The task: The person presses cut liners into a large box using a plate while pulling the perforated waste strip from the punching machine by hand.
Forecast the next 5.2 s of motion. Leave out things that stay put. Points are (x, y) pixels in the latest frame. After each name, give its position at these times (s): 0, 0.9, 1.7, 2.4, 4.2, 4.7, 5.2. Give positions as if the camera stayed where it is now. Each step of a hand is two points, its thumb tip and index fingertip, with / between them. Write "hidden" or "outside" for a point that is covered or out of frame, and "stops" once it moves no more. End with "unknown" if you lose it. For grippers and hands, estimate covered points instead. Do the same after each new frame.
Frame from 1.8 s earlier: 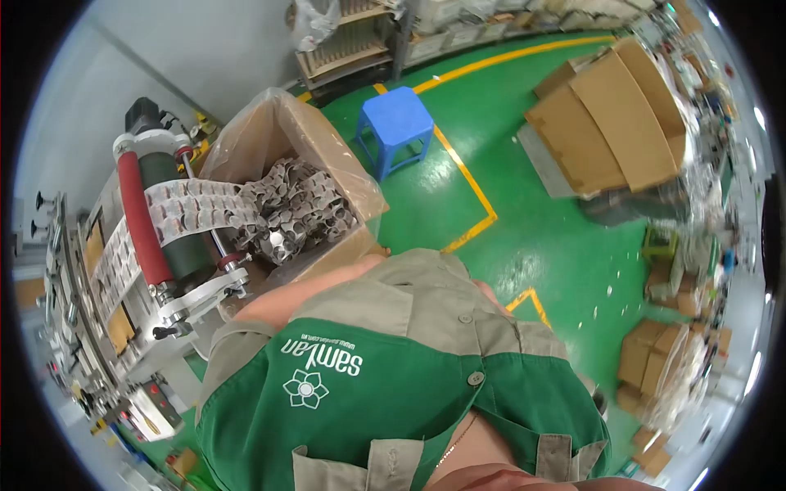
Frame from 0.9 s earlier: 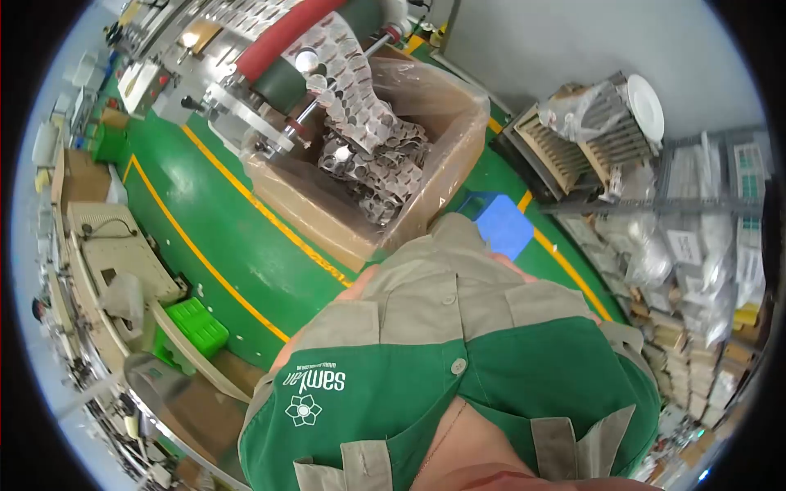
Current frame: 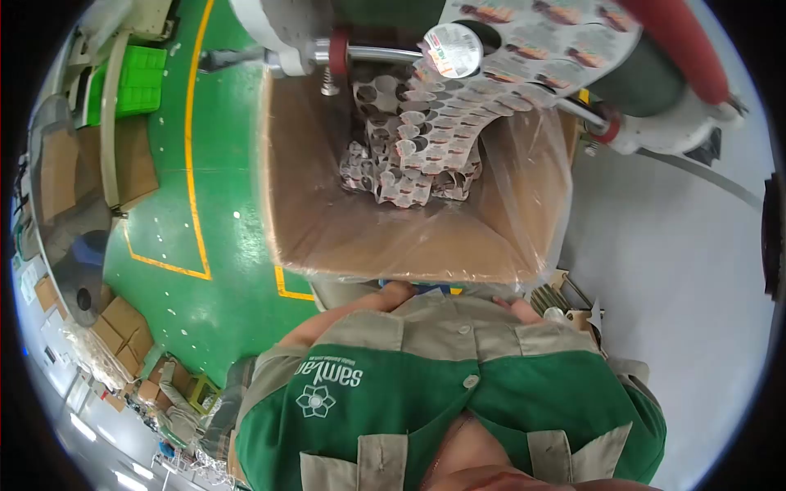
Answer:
large plastic-lined cardboard box: (415, 172) (415, 172) (415, 172) (430, 148) (404, 158) (386, 149) (413, 134)
left hand: (418, 290)/(423, 289) (409, 289)/(417, 283) (237, 84)/(235, 76) (296, 27)/(284, 11) unknown
right hand: (495, 302)/(502, 312) (466, 297)/(471, 301) (579, 123)/(580, 116) (559, 106)/(529, 110) (569, 75)/(564, 84) (556, 69)/(552, 82) (594, 182)/(569, 192)

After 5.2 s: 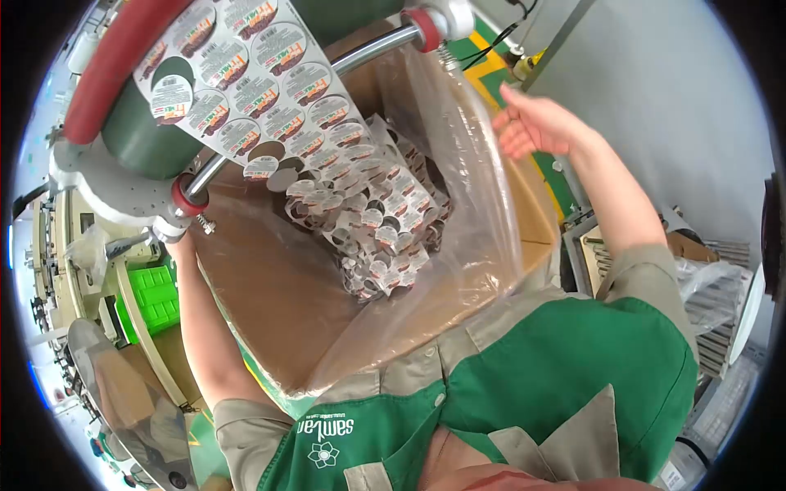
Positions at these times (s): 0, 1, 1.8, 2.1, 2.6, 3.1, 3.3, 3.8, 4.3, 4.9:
large plastic-lined cardboard box: (375, 215) (376, 238) (358, 224) (372, 237) (362, 243) stops
white plate: (749, 319) (749, 319) (749, 319) (749, 319) (750, 317) hidden (726, 176) (420, 138) (221, 375) (289, 285)
long perforated foil strip: (338, 166) (338, 166) (338, 166) (338, 166) (338, 166) (338, 166) (374, 199) (334, 248) (371, 265) (348, 328)
left hand: (181, 220)/(171, 215) (258, 363)/(269, 341) (286, 361)/(291, 344) (278, 371)/(287, 355) (266, 359)/(260, 329) (336, 269)/(330, 260) (350, 263)/(345, 257) (302, 221)/(311, 228) (280, 346)/(278, 330) (330, 360)/(327, 364)
right hand: (502, 89)/(499, 127) (537, 200)/(529, 206) (530, 207)/(519, 203) (556, 230)/(545, 231) (734, 308)/(747, 309) unknown

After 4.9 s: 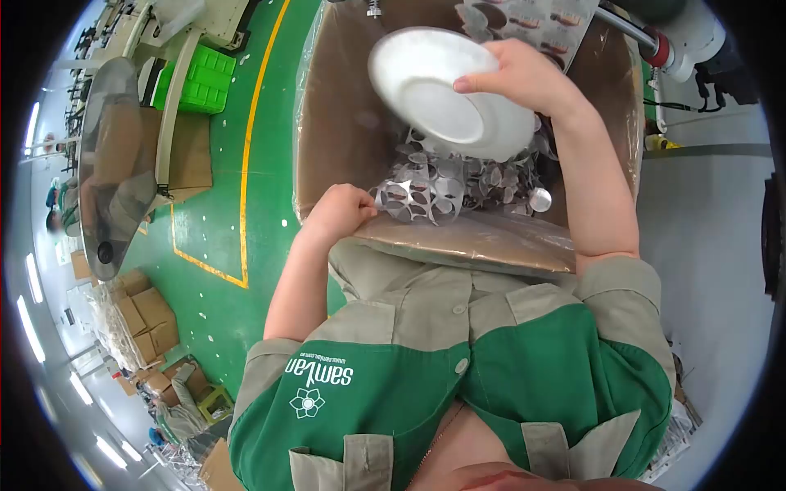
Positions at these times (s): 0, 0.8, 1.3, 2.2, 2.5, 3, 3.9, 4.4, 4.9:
white plate: (451, 96) (402, 43) (458, 116) (403, 139) (402, 124) (398, 72) (495, 121) (462, 103) (498, 138)
long perforated foil strip: (424, 190) (460, 232) (337, 454) (341, 286) (311, 228) (421, 271) (316, 199) (434, 387) (353, 207)
left hand: (374, 211)/(366, 213) (321, 155)/(328, 155) (346, 169)/(348, 173) (254, 332)/(237, 341) (159, 298)/(150, 298) (319, 265)/(345, 257) (152, 307)/(154, 275) (338, 199)/(324, 168) (183, 247)/(191, 243)
right hand: (463, 88)/(465, 80) (512, 47)/(467, 40) (460, 117)/(469, 107) (466, 103)/(448, 107) (471, 151)/(481, 142) (501, 48)/(459, 48) (491, 135)/(501, 129) (469, 98)/(471, 86) (497, 151)/(504, 139)

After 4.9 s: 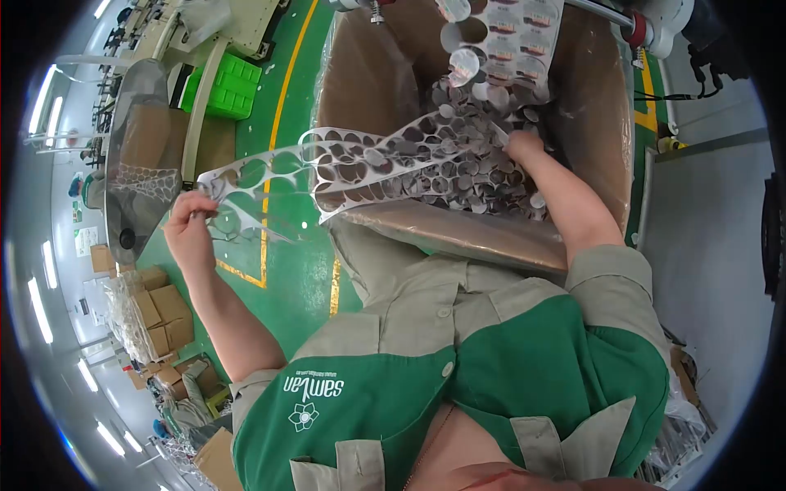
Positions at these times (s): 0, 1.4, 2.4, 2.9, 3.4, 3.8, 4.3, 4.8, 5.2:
white plate: (501, 135) (393, 45) (423, 145) (360, 73) (472, 125) (378, 58) (490, 130) (486, 153) (443, 109)
long perforated foil strip: (344, 166) (397, 169) (315, 194) (256, 198) (361, 189) (389, 171) (366, 169) (321, 213) (412, 163)
left hand: (202, 210)/(210, 205) (335, 182)/(339, 166) (234, 184)/(239, 154) (153, 224)/(157, 191) (244, 220)/(201, 191) (317, 182)/(319, 173) (269, 164)/(281, 165) (124, 286)/(128, 270) (375, 186)/(351, 154)
right hand: (501, 148)/(508, 137) (474, 22)/(452, 19) (465, 137)/(462, 133) (446, 57)/(417, 61) (478, 140)/(487, 130) (440, 61)/(422, 54) (496, 144)/(502, 132) (488, 148)/(495, 143) (444, 110)/(450, 101)

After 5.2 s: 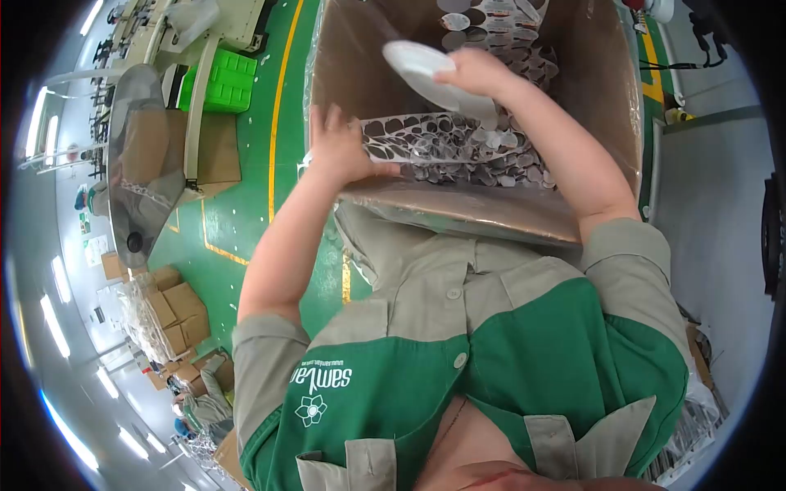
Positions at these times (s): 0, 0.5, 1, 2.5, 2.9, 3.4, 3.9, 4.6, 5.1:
white plate: (440, 81) (492, 122) (383, 104) (359, 75) (490, 107) (343, 42) (496, 116) (487, 112) (416, 26)
long perforated foil strip: (411, 139) (353, 130) (271, 207) (263, 202) (337, 177) (356, 179) (342, 160) (339, 150) (409, 146)
left hand: (375, 164)/(348, 134) (269, 162)/(273, 161) (200, 206)/(212, 221) (160, 203)/(189, 203) (176, 241)/(156, 246) (299, 138)/(307, 132) (194, 219)/(214, 222) (210, 220)/(185, 208) (347, 181)/(355, 171)
right hand: (441, 82)/(447, 72) (502, 133)/(504, 126) (450, 72)/(432, 81) (426, 50)/(411, 59) (494, 120)/(505, 115) outside (484, 108)/(493, 99) (494, 124)/(502, 114) outside

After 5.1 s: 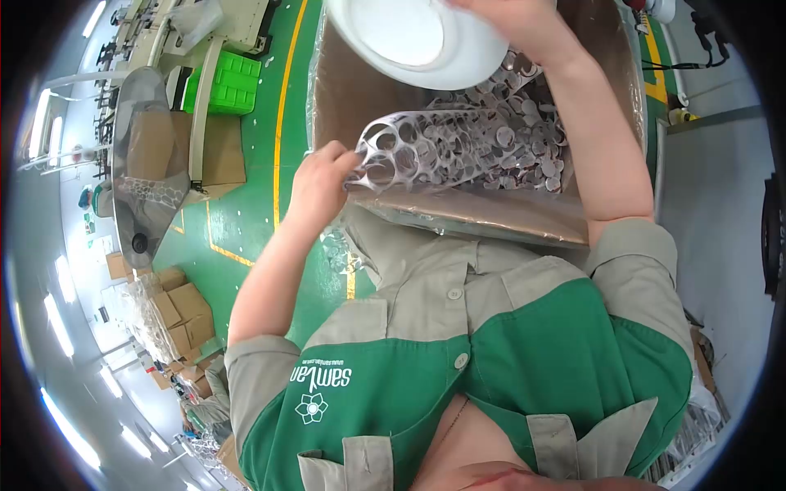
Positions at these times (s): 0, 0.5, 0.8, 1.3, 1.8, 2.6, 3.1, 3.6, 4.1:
white plate: (415, 31) (479, 101) (358, 63) (453, 85) (343, 61) (428, 54) (499, 103) (380, 90) (476, 101)
long perforated foil strip: (411, 150) (412, 195) (351, 212) (373, 168) (313, 202) (419, 165) (344, 112) (292, 231) (366, 153)
left hand: (349, 185)/(357, 175) (360, 229)/(360, 226) (285, 275)/(270, 274) (261, 258)/(244, 218) (263, 198)/(269, 181) (395, 182)/(377, 170) (222, 146)/(230, 141) (238, 301)/(234, 264) (290, 171)/(256, 133)
right hand: outside (486, 113)/(494, 108) (433, 34)/(410, 42) (467, 97)/(477, 90) outside (440, 49)/(443, 44) (500, 114)/(503, 107) (477, 39)/(447, 41) (492, 116)/(497, 105)

